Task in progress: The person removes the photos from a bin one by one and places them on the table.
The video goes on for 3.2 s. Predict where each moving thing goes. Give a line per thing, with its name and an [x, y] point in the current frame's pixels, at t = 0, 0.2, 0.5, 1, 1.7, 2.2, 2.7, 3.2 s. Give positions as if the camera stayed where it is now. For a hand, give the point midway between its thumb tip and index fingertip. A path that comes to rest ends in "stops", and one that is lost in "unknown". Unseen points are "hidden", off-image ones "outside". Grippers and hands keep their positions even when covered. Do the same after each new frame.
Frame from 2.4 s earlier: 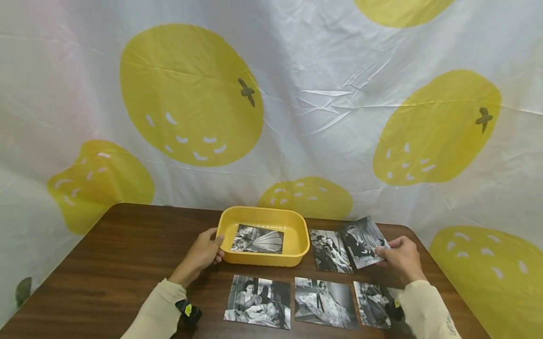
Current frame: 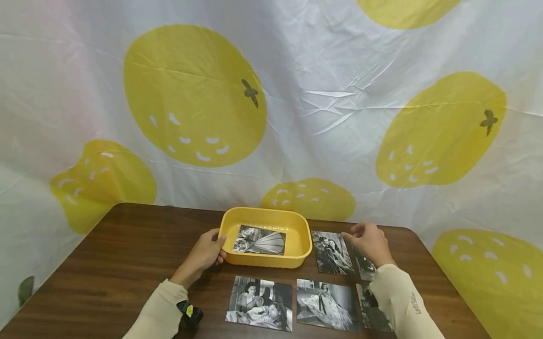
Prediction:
black-and-white photo of a wide pleated gown: [260, 241] [260, 241] [260, 241] [259, 241] [259, 239] [262, 235] [270, 226] [313, 218]
right hand: [346, 231] [324, 222] [296, 220] [273, 236] [274, 239] [282, 226] [290, 218] [333, 214]

